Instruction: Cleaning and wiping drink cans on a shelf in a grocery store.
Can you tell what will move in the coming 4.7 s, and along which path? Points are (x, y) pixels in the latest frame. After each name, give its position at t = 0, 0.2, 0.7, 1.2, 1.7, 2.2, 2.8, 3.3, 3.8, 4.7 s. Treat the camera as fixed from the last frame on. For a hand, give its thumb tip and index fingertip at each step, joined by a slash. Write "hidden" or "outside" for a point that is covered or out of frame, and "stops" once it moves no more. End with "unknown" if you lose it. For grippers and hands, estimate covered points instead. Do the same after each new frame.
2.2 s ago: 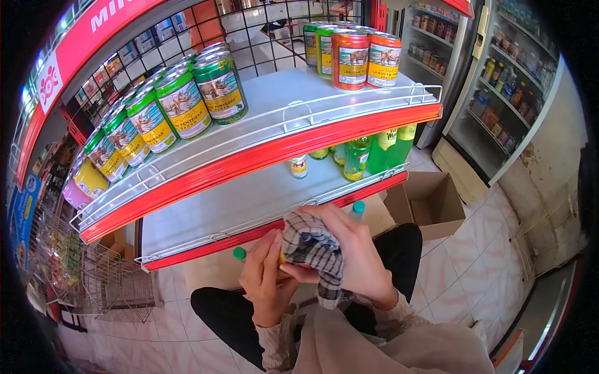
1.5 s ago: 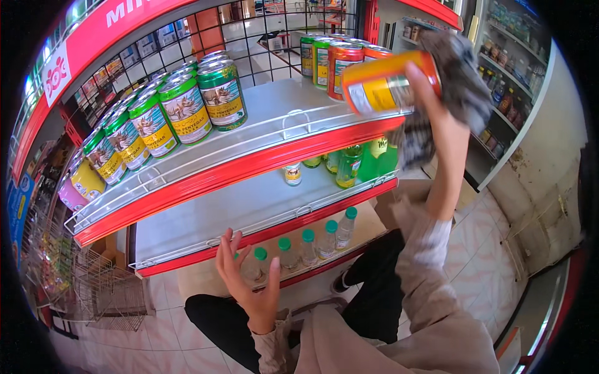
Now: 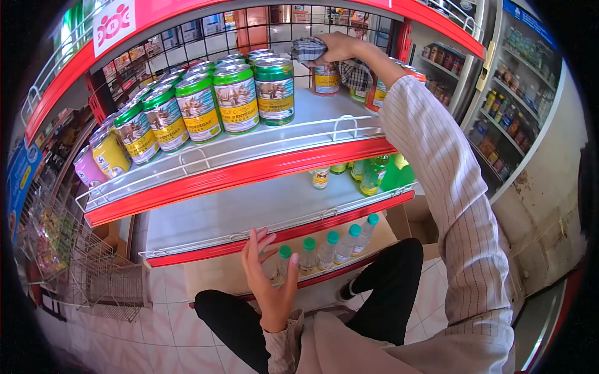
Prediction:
checkered cloth: (329, 58) (332, 58) (325, 58) (319, 60) (279, 83) (287, 82) (287, 74) (283, 77) (296, 85) (332, 97)
orange can with yellow label: (326, 77) (325, 76) (324, 74) (328, 70) (332, 65) stops
left hand: (291, 256)/(252, 229) (292, 255)/(252, 228) (292, 253)/(255, 226) (295, 253)/(258, 224) (298, 253)/(262, 224) (299, 253)/(265, 224) (316, 253)/(302, 236) (415, 344)/(422, 331) (404, 353)/(419, 339) (487, 354)/(498, 326)
right hand: (311, 67)/(312, 49) (314, 65)/(315, 48) (314, 62)/(318, 42) (301, 29)/(312, 17) (260, 90)/(277, 51) (260, 89)/(277, 52) (262, 94)/(281, 52) (263, 88)/(283, 53) (275, 71)/(289, 47) (327, 82)/(329, 65)

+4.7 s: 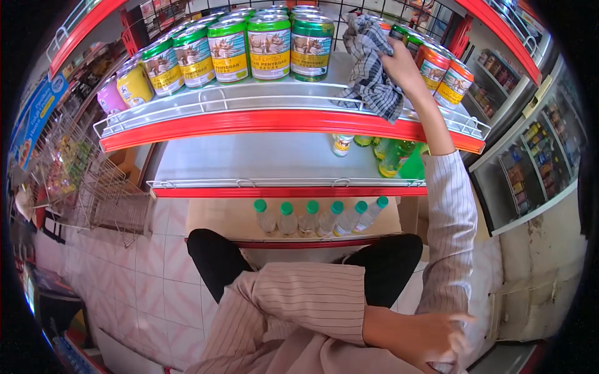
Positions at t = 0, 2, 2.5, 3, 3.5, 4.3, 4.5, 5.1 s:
checkered cloth: (371, 67) (384, 81) (384, 81) (384, 81) (380, 82) (321, 283) (313, 288) (311, 287)
orange can with yellow label: (454, 84) (454, 84) (454, 84) (454, 84) (453, 84) (389, 43) (379, 45) (377, 50)

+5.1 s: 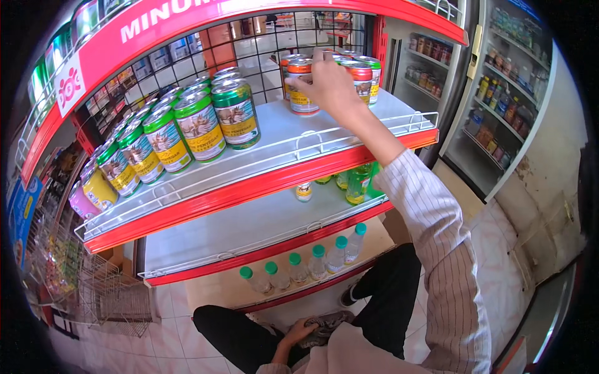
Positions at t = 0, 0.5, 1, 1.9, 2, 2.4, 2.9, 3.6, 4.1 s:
orange can with yellow label: hidden hidden hidden (381, 53) (389, 52) (421, 70) (317, 89) (318, 98) (318, 98)
right hand: (297, 75)/(322, 59) (353, 43)/(360, 40) (342, 59)/(344, 58) (374, 40)/(388, 31) (382, 47)/(403, 39) (421, 68)/(439, 50) (307, 75)/(321, 59) (367, 46)/(375, 40) (363, 89)/(365, 81)

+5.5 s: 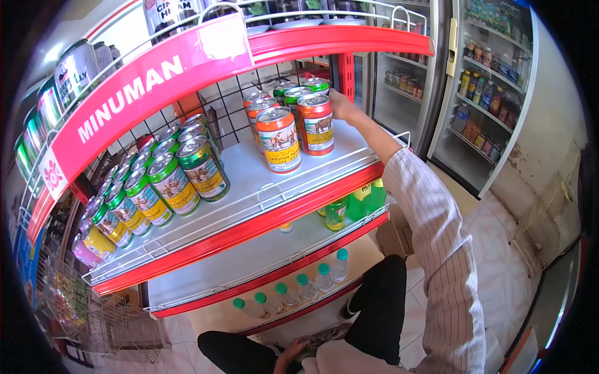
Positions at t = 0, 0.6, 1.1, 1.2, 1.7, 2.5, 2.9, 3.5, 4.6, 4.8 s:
light green can with yellow label: (318, 91) (336, 100) (339, 98) (337, 98) (336, 98) (336, 98) (332, 96) (335, 97) stops
right hand: (319, 109)/(326, 92) (331, 115)/(332, 101) (338, 123)/(335, 104) (338, 123)/(335, 104) (340, 125)/(334, 102) (336, 126)/(334, 105) (340, 123)/(340, 103) (336, 121)/(341, 104) (343, 129)/(348, 104) (344, 129)/(348, 105)

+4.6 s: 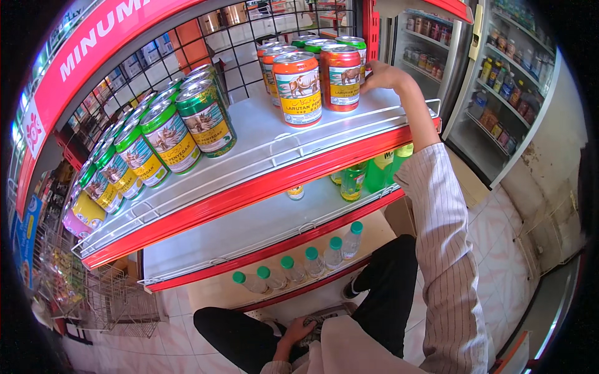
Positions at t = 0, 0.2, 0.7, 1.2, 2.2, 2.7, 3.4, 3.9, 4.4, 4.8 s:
checkered cloth: (323, 320) (323, 319) (323, 319) (320, 321) (323, 319) (325, 318) (322, 316) (261, 294) (221, 57) (190, 89)
light green can with yellow label: (356, 56) (356, 55) (334, 53) (322, 48) (335, 45) (336, 39) (321, 45) stops
left hand: (316, 323)/(313, 318) (316, 322)/(313, 319) (318, 323)/(314, 318) (325, 322)/(322, 318) (325, 321)/(321, 318) (325, 322)/(321, 320) (323, 324)/(317, 313) (276, 298)/(239, 260) (240, 355)/(220, 316) outside
right hand: (358, 93)/(364, 70) (360, 93)/(364, 71) (361, 92)/(362, 69) (366, 90)/(365, 66) (353, 71)/(354, 52) (345, 72)/(348, 51) (374, 46)/(382, 38) (293, 318)/(246, 263) (253, 52)/(257, 3) (184, 123)/(193, 55)

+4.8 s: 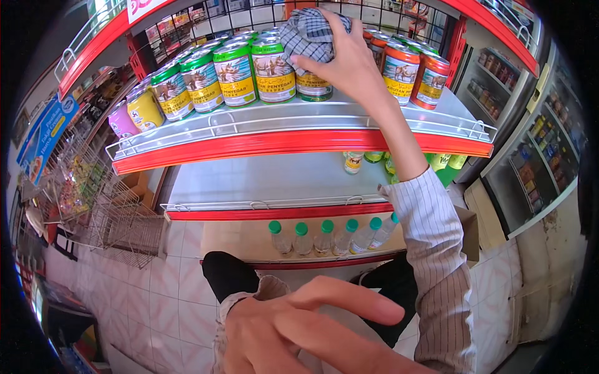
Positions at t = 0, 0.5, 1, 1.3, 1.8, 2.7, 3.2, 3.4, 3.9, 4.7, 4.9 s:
checkered cloth: (311, 37) (309, 37) (320, 37) (305, 41) (322, 40) (388, 168) (368, 229) (370, 233) (316, 222) (366, 238) (358, 231)
dark green can with gold pattern: (314, 79) (314, 79) (314, 79) (309, 81) (320, 74) (318, 156) (315, 229) (332, 261) (247, 260) (287, 247) (282, 243)
left hand: outside/(369, 362) outside (296, 112)/(287, 92) (311, 101)/(294, 97) (333, 90)/(301, 75) (336, 169)/(312, 118) (345, 248)/(312, 201) (349, 286)/(321, 230) (270, 286)/(236, 220) (352, 266)/(238, 201) (341, 257)/(241, 196)
right hand: (294, 62)/(322, 12) (306, 69)/(338, 10) (295, 62)/(345, 16) (297, 64)/(315, 22) (313, 65)/(327, 25) (365, 190)/(407, 151) (348, 255)/(355, 238) (358, 253)/(339, 238) (293, 272)/(305, 216) (317, 259)/(317, 240) (314, 258)/(318, 229)

